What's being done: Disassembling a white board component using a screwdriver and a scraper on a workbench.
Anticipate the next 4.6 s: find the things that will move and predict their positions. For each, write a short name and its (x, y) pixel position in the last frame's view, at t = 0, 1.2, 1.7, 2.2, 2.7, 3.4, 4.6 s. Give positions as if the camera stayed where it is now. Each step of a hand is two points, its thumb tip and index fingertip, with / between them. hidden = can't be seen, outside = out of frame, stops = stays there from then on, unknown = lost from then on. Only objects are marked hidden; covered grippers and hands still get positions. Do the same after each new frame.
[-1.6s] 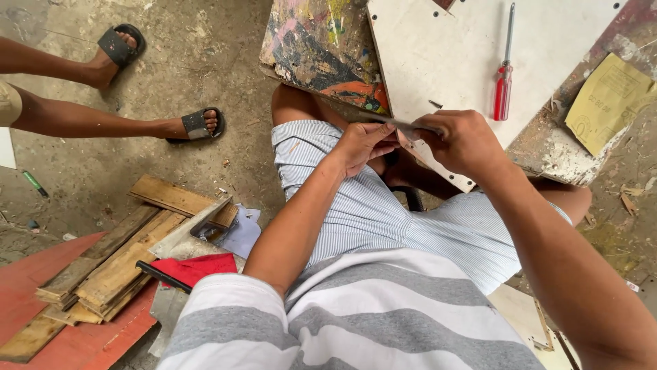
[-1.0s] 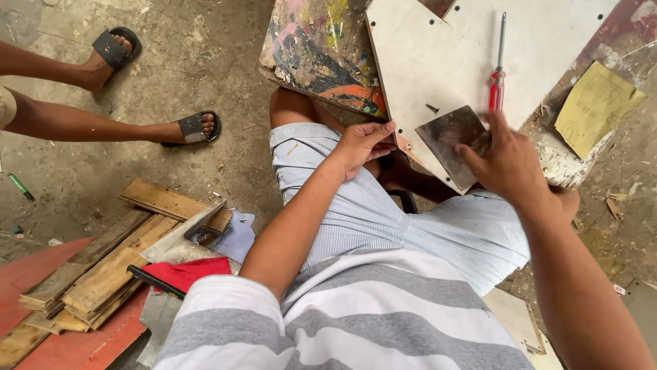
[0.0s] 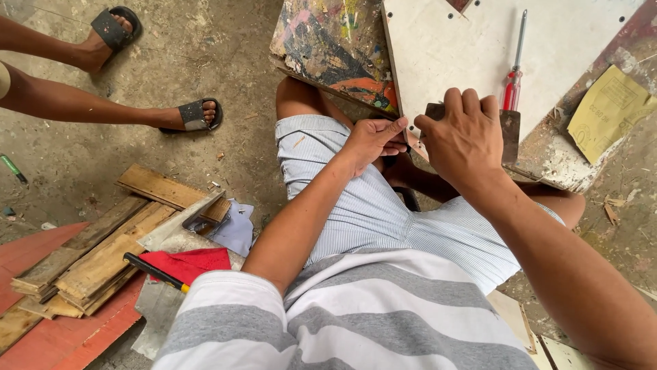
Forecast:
metal scraper blade: (483, 132) (507, 160) (453, 143) (477, 126) (437, 107) (605, 85) (586, 49)
white numeral-shaped board: (485, 57) (495, 67) (505, 52) (498, 54) (489, 61) (496, 60) (487, 57)
small black screw: (447, 104) (447, 104) (447, 104) (447, 104) (447, 104) (447, 104) (424, 123)
left hand: (409, 117)/(409, 131) (425, 145)/(399, 119) (407, 122)/(407, 129) (404, 127)/(403, 127) (402, 130)/(403, 130) (423, 136)/(410, 133) (425, 123)/(432, 114)
right hand: (430, 138)/(431, 129) (519, 155)/(515, 133) (447, 159)/(433, 154) (447, 135)/(450, 155) (438, 137)/(441, 144) (556, 108)/(552, 105) (525, 99)/(541, 75)

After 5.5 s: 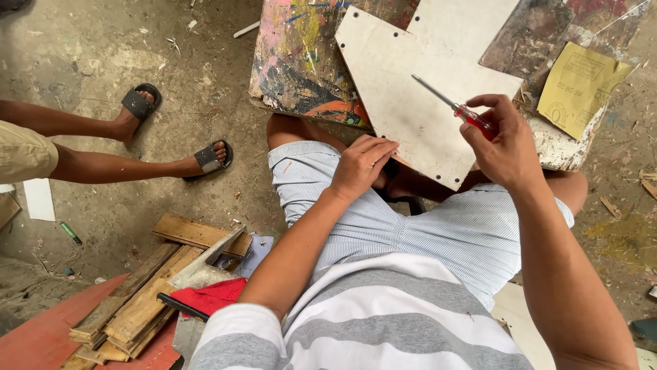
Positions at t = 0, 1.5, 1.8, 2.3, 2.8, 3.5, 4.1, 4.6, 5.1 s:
red-handled screwdriver: (457, 108) (413, 144) (419, 141) (396, 147) (406, 145) (398, 149) (399, 145) hidden hidden
white numeral-shaped board: (433, 67) (439, 62) (439, 63) (440, 63) (438, 55) outside outside outside outside
right hand: (467, 126)/(470, 109) (426, 150)/(414, 134) (436, 144)/(422, 128) (421, 159)/(399, 141) (399, 161)/(399, 124) (390, 157)/(388, 127) (408, 151)/(394, 123) unknown

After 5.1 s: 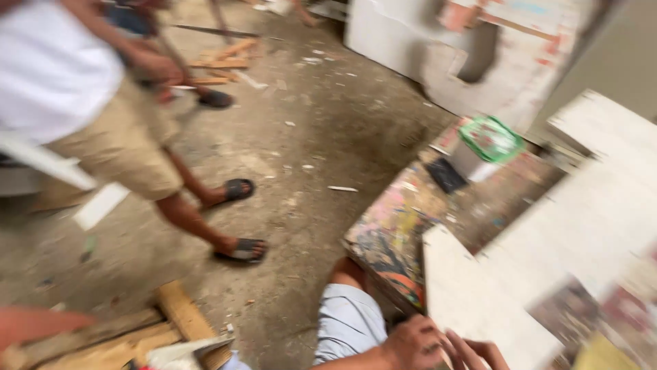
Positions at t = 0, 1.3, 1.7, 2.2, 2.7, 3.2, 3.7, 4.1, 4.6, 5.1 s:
red-handled screwdriver: hidden (475, 358) (473, 357) (464, 349) (463, 355) (468, 345) (470, 341) (451, 334) (463, 343) (459, 346)
white numeral-shaped board: (560, 236) (516, 278) (527, 270) (555, 236) (579, 230) (530, 272) (518, 278) (530, 270) (572, 237) (577, 233)
right hand: (451, 336)/(456, 324) (482, 367)/(485, 363) (480, 369)/(484, 365) (479, 369)/(471, 348) outside (483, 357)/(482, 352) (496, 356)/(483, 350) (473, 349)/(468, 346) (469, 351)/(479, 349) (475, 366)/(471, 348)

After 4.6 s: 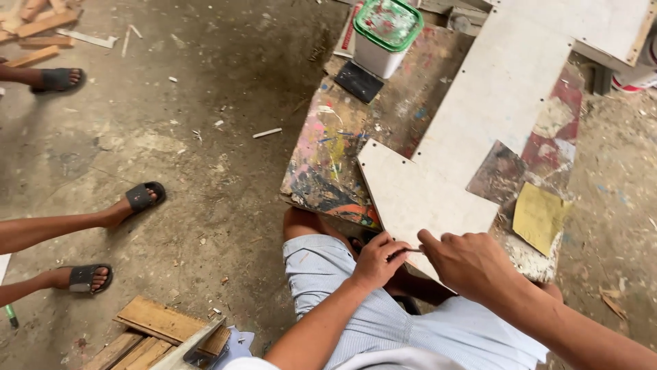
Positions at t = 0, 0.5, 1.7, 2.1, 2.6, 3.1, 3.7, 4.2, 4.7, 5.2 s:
white numeral-shaped board: (488, 108) (491, 103) (500, 100) (498, 103) (501, 99) (466, 146) (453, 164) stops
left hand: (407, 253)/(409, 246) (408, 255)/(410, 246) (406, 255)/(406, 251) (403, 254)/(406, 249) (408, 255)/(408, 249) (404, 254)/(406, 251) (390, 247)/(384, 249) (393, 246)/(393, 253) (392, 235)/(394, 250) (391, 234)/(393, 250)
right hand: (424, 256)/(432, 249) (433, 264)/(426, 250) (440, 263)/(430, 254) (441, 256)/(429, 250) (427, 253)/(438, 257) (441, 259)/(437, 245) (440, 258)/(442, 257) (433, 247)/(447, 248) (438, 253)/(442, 248) (440, 256)/(447, 254)

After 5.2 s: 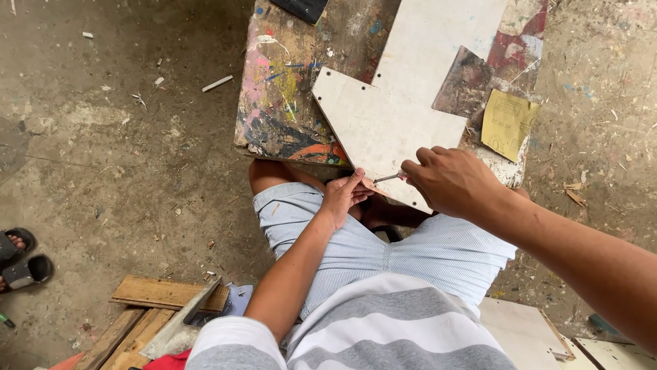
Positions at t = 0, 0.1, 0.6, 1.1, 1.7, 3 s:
red-handled screwdriver: (399, 175) (401, 176) (403, 172) (399, 170) (404, 168) (435, 128)
left hand: (361, 168)/(366, 183) (361, 168)/(366, 183) (361, 168)/(366, 182) (361, 169)/(366, 183) (361, 168)/(365, 183) (363, 149)/(368, 167)
right hand: (411, 180)/(418, 177) (408, 179)/(421, 181) (409, 175)/(416, 174) (407, 176)/(405, 165) (410, 166)/(428, 166) (439, 131)/(441, 122)

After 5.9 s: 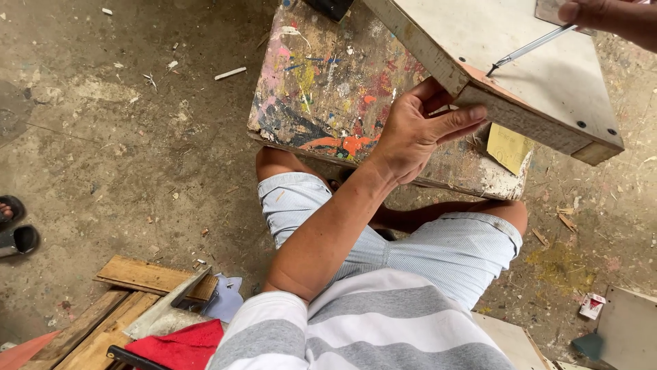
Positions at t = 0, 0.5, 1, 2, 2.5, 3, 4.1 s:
red-handled screwdriver: hidden (532, 70) (413, 171) (410, 164) (405, 166) (422, 157) (422, 158)
white numeral-shaped board: (513, 46) (481, 61) (421, 100) (418, 108) (421, 103) (423, 102) (433, 91)
left hand: (474, 117)/(472, 86) (449, 152)/(449, 128) (380, 185)/(388, 178) (386, 181)/(390, 174) (389, 178)/(389, 175) (382, 178)/(392, 172) (389, 180)/(388, 174)

